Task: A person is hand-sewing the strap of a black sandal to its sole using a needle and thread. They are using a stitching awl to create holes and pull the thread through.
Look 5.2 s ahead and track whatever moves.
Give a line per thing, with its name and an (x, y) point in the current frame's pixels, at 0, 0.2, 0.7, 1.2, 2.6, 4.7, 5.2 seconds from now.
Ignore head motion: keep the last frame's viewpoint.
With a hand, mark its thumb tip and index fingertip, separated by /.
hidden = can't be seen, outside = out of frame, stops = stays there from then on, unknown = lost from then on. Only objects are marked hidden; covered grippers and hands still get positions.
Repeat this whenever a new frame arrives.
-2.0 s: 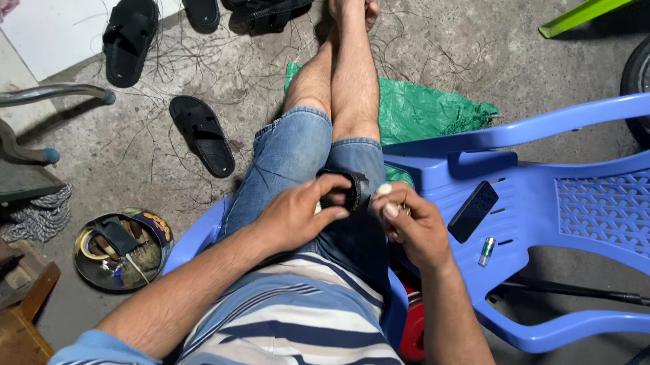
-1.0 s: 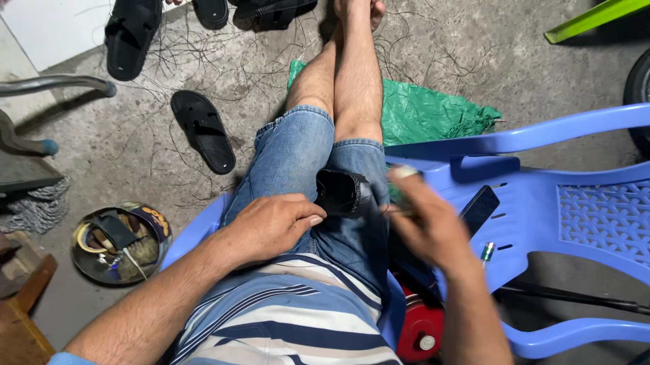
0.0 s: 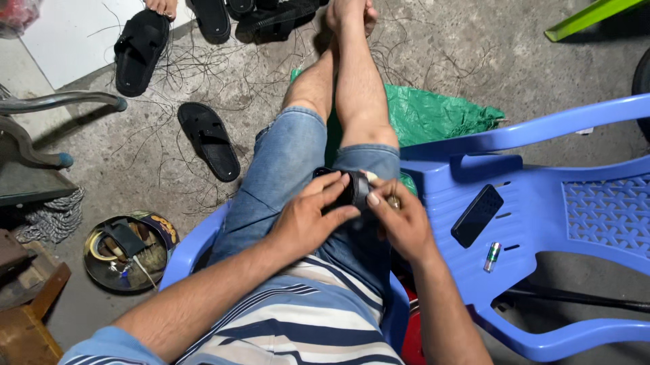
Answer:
black sandal: (343, 189) (338, 183) (353, 193) (341, 186) (354, 178) (342, 181) (342, 181)
stitching awl: (392, 203) (398, 227) (428, 196) (389, 213) (395, 208) hidden (396, 217)
black sewing thread: hidden hidden hidden (335, 202) (378, 214) (344, 206) (344, 194)
left hand: (355, 216)/(351, 181) (358, 232)/(361, 198) (331, 194)/(336, 190) (308, 205)/(323, 194) (368, 220)/(377, 217) (329, 218)/(339, 210) (325, 281)/(338, 289)
right hand: (371, 202)/(372, 207) (376, 223)/(378, 228) (412, 210)/(408, 191) (386, 236)/(373, 219) (391, 225)/(379, 212) outside (375, 216)/(371, 214)

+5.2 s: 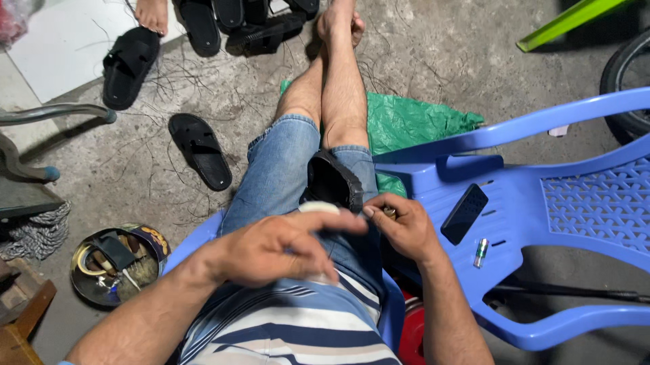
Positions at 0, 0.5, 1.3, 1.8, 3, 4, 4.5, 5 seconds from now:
stitching awl: (387, 212) (387, 205) (382, 196) (376, 196) (379, 202) (397, 209) (398, 187) (420, 189)
black sewing thread: (337, 193) (337, 179) (277, 185) (342, 208) (270, 183) (265, 180) (366, 190) (332, 203)
left hand: (323, 268)/(335, 276) (337, 197)/(347, 185) (194, 160)/(189, 131) (347, 210)/(348, 205) (356, 208)/(364, 200) (337, 217)/(350, 178) (330, 203)/(332, 181) (314, 215)/(323, 207)
right hand: (367, 212)/(363, 211) (368, 214)/(368, 214) (390, 217)/(372, 201) (380, 212)/(362, 203) (375, 222)/(366, 207) (381, 212)/(378, 212) (387, 191)/(385, 182) (419, 195)/(415, 158)

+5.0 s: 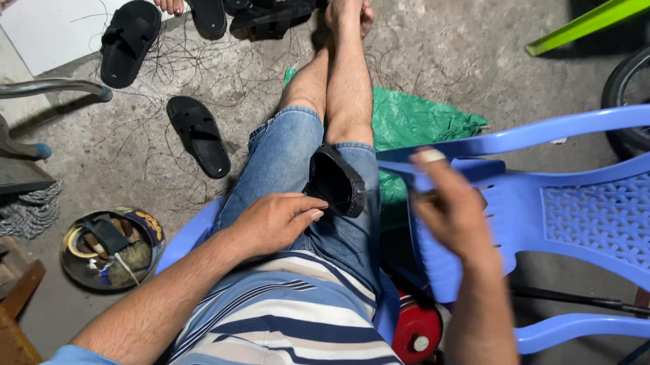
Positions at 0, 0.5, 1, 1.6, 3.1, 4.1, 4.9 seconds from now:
stitching awl: (427, 196) (396, 211) (397, 205) (379, 197) (381, 199) (402, 204) outside
black sewing thread: (337, 205) hidden hidden (332, 197) (357, 211) (268, 176) (342, 197)
left hand: (318, 217)/(328, 209) (340, 252)/(354, 220) (354, 222)/(359, 192) (290, 193)/(308, 181) (348, 215)/(352, 214) (345, 209)/(365, 189) (326, 208)/(336, 200)
right hand: (425, 202)/(423, 165) (378, 219)/(372, 210) (379, 217)/(378, 213) (388, 221)/(364, 203) (381, 217)/(370, 206) (380, 210)/(379, 206) outside

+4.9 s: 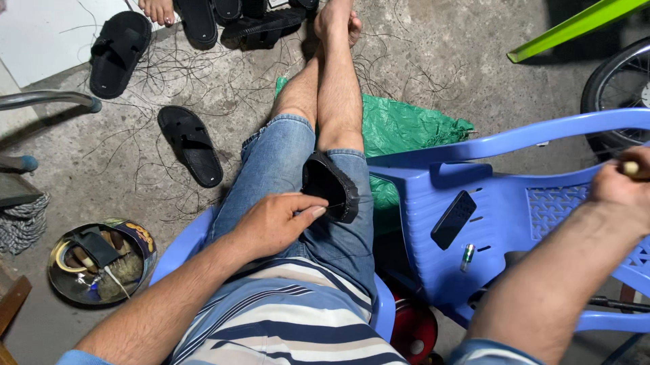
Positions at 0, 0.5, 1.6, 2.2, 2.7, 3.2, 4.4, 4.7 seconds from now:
stitching awl: (633, 168) (379, 211) (388, 206) (374, 229) (497, 210) (473, 225) hidden hidden
black sewing thread: (336, 205) hidden hidden hidden (256, 207) stops
left hand: (321, 216)/(330, 208) (329, 251)/(333, 259) (342, 205)/(344, 192) (340, 238)/(345, 195) (262, 124)/(274, 100) unknown
right hand: (646, 146)/(648, 150) (363, 213)/(361, 211) (369, 213)/(368, 214) (358, 228)/(358, 231) (473, 200)/(474, 202) (450, 219)/(474, 227) (437, 229)/(476, 240) (436, 230)/(474, 242)

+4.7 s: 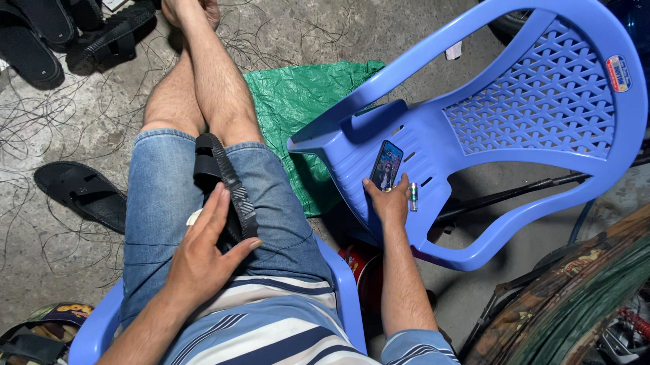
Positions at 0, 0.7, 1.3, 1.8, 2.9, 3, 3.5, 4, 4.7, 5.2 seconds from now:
black sandal: (225, 188) (221, 188) (215, 182) (212, 189) (217, 182) (217, 182) (216, 180) (219, 176) (213, 184) (212, 195)
stitching awl: hidden hidden (265, 211) (255, 217) (278, 203) (278, 203) (275, 202) (277, 203) (267, 215) (260, 230)
black sewing thread: (148, 245) (148, 245) (148, 245) (148, 245) (148, 245) (148, 245) (148, 245) (148, 245) (148, 245) (246, 238)
left hand: (255, 249)/(226, 194) (248, 248)/(219, 191) (255, 254)/(238, 200) (250, 263)/(230, 208) (250, 232)/(242, 201) (249, 231)/(243, 200) (249, 232)/(244, 201) (256, 224)/(252, 195) (246, 236)/(240, 210) (225, 261)/(226, 257)
right hand: (366, 185)/(408, 180) (365, 183)/(402, 177) (237, 226)/(243, 186) (232, 227)/(232, 188) (286, 223)/(269, 216) (286, 222)/(270, 216) (285, 218)/(266, 215) (291, 218)/(265, 211) (271, 228)/(258, 219) (261, 248)/(251, 238)

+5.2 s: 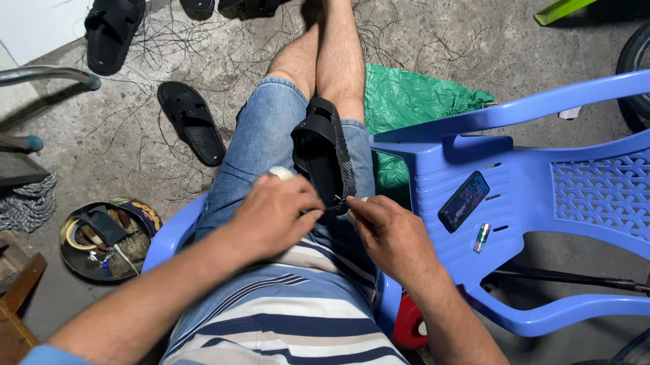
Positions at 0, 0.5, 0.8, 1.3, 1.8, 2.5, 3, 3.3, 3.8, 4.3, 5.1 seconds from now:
black sandal: (323, 155) (321, 152) (321, 151) (319, 155) (318, 155) (315, 151) (313, 154) (313, 154) (315, 153) (308, 153) (308, 153)
stitching awl: (359, 203) (356, 203) (354, 204) (364, 215) (373, 212) (334, 207) (566, 185) (365, 201) (378, 209) (364, 210) (350, 196)
black sewing thread: (329, 206) (332, 198) (248, 181) (241, 180) (237, 181) (314, 204) (346, 201) (318, 206) (339, 205) (300, 200) (204, 186)
left hand: (319, 217)/(319, 214) (331, 203)/(337, 188) (332, 211)/(351, 195) (325, 203)/(348, 189) (327, 218)/(342, 185) (312, 217)/(316, 164) (298, 214)/(309, 201) (297, 216)/(307, 210) (323, 216)/(329, 191) (322, 217)/(323, 207) (322, 213)/(326, 177)
right hand: (354, 219)/(346, 206) (351, 221)/(346, 205) (354, 228)/(346, 209) (346, 225)/(350, 205) (361, 214)/(358, 219) (327, 214)/(319, 203) (539, 184)/(550, 165) (348, 208)/(346, 197) (357, 213)/(352, 208) (350, 214)/(348, 211) (351, 217)/(338, 202)

